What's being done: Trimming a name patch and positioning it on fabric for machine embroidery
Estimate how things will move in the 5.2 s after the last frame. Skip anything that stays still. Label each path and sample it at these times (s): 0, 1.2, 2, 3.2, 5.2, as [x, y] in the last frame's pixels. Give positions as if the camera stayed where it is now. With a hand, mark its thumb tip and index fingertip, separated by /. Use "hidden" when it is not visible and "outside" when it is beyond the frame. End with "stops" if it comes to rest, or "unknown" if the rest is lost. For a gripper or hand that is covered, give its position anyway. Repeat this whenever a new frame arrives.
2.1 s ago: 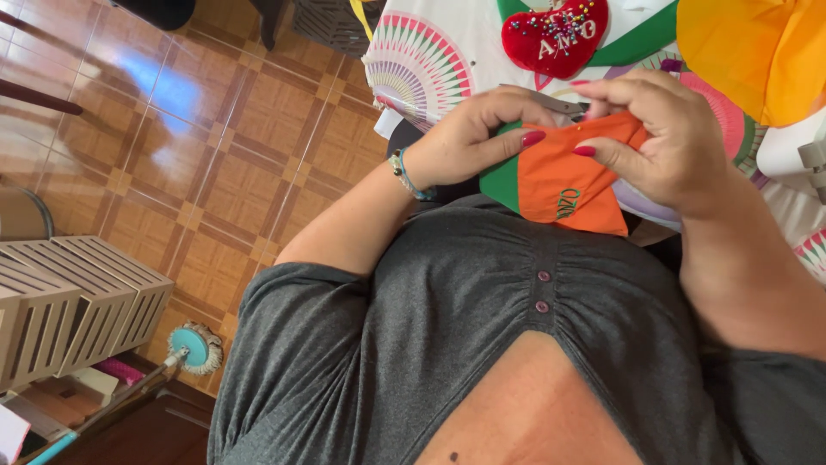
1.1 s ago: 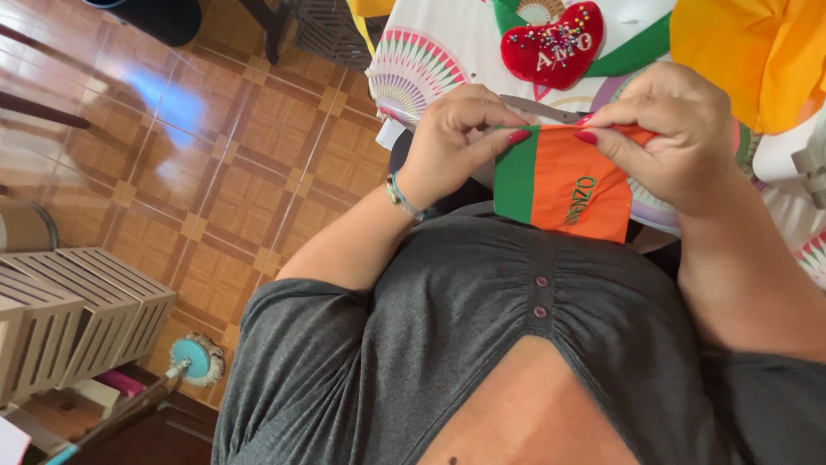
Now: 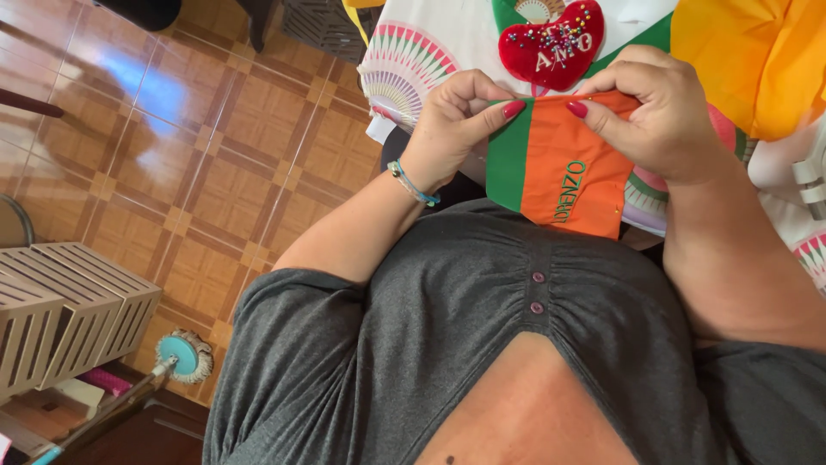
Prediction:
orange and green LORENZO name patch: [563, 161] [545, 164] [538, 176] [555, 184] [713, 210]
left hand: [515, 107]/[504, 108] [522, 105]/[514, 107] [509, 105]/[507, 115] [511, 122]/[523, 124] [552, 181]/[563, 125]
right hand: [573, 99]/[579, 94] [533, 36]/[532, 40] [546, 114]/[553, 112] [555, 118]/[564, 117] outside

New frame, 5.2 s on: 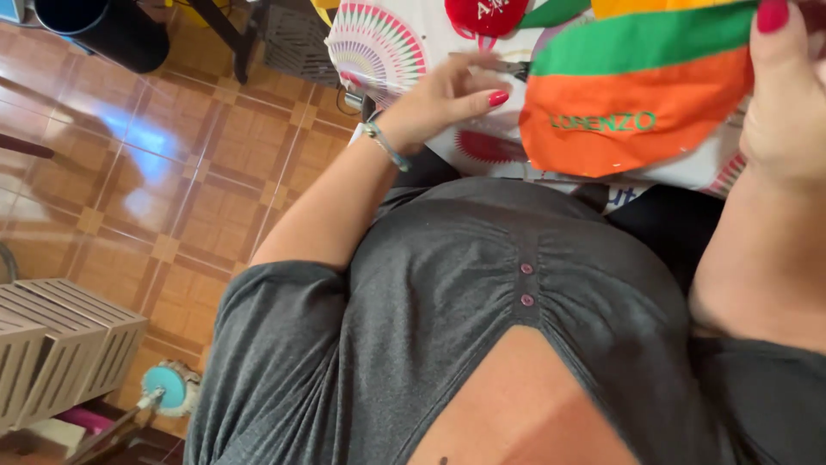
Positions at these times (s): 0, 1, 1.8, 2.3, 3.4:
orange and green LORENZO name patch: [635, 97] [495, 80] [505, 36] [512, 44] [508, 48]
left hand: [500, 102]/[506, 60] [408, 29]/[390, 38] unknown
right hand: [777, 13]/outside [607, 39]/[619, 45] outside/[621, 1] [605, 43]/[605, 30] [562, 119]/[584, 82]

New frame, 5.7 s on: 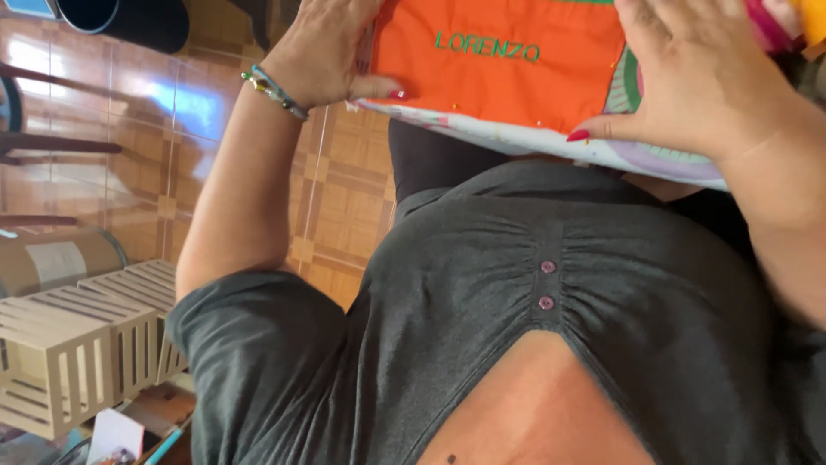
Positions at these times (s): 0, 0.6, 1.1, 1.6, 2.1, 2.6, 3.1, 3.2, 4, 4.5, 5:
orange and green LORENZO name patch: [497, 49] [502, 51] [505, 53] [538, 39] [543, 48] [544, 46] [535, 50] [525, 46] [513, 41] stops

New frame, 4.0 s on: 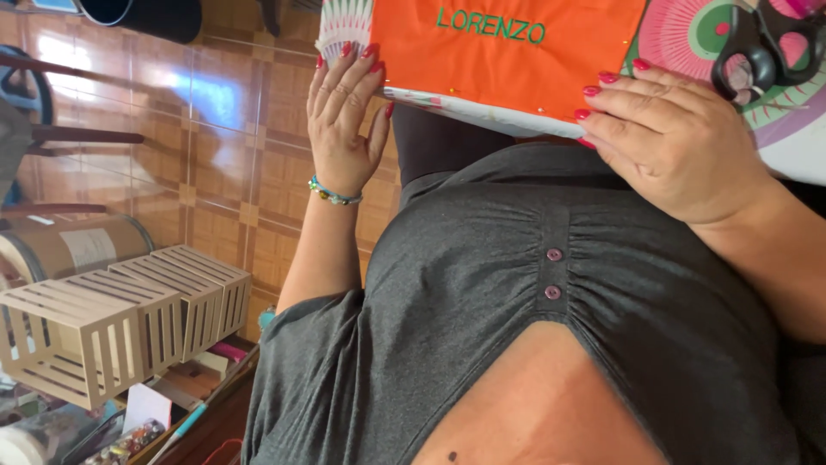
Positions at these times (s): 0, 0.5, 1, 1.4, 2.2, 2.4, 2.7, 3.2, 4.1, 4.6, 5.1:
orange and green LORENZO name patch: [501, 36] [501, 36] [501, 36] [510, 20] [498, 9] [501, 9] [497, 10] [500, 6] stops
left hand: [385, 102]/[381, 71] [376, 98]/[379, 77] [377, 58]/[369, 34] outside outside outside outside outside outside stops
right hand: [581, 127]/[582, 120] [588, 131]/[583, 128] [587, 133]/[584, 123] [590, 138]/[588, 127] [709, 147]/[702, 103] [726, 130]/[718, 88] [722, 137]/[708, 103] [723, 176]/[709, 149] [732, 176]/[716, 156] [746, 178]/[728, 160] [761, 183]/[741, 165]

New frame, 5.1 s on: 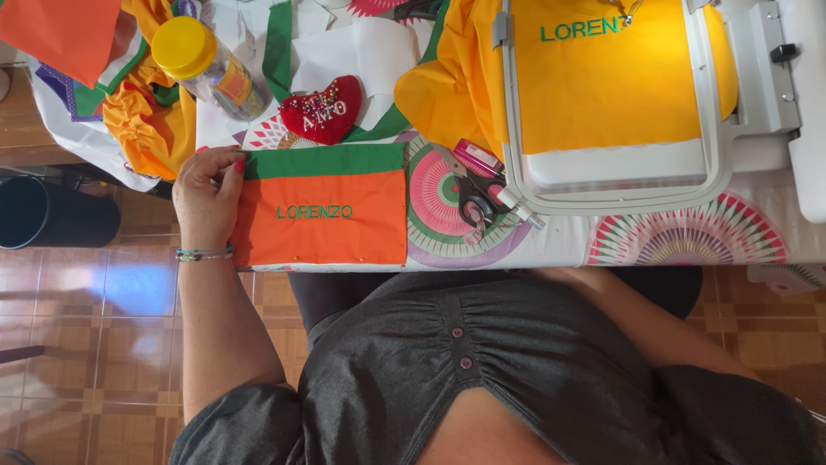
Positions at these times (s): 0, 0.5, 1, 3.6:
left hand: [236, 163]/[240, 154] [234, 163]/[239, 154] [236, 164]/[239, 155] outside
right hand: [568, 268]/[556, 258] [580, 269]/[566, 259] [587, 268]/[574, 259] unknown

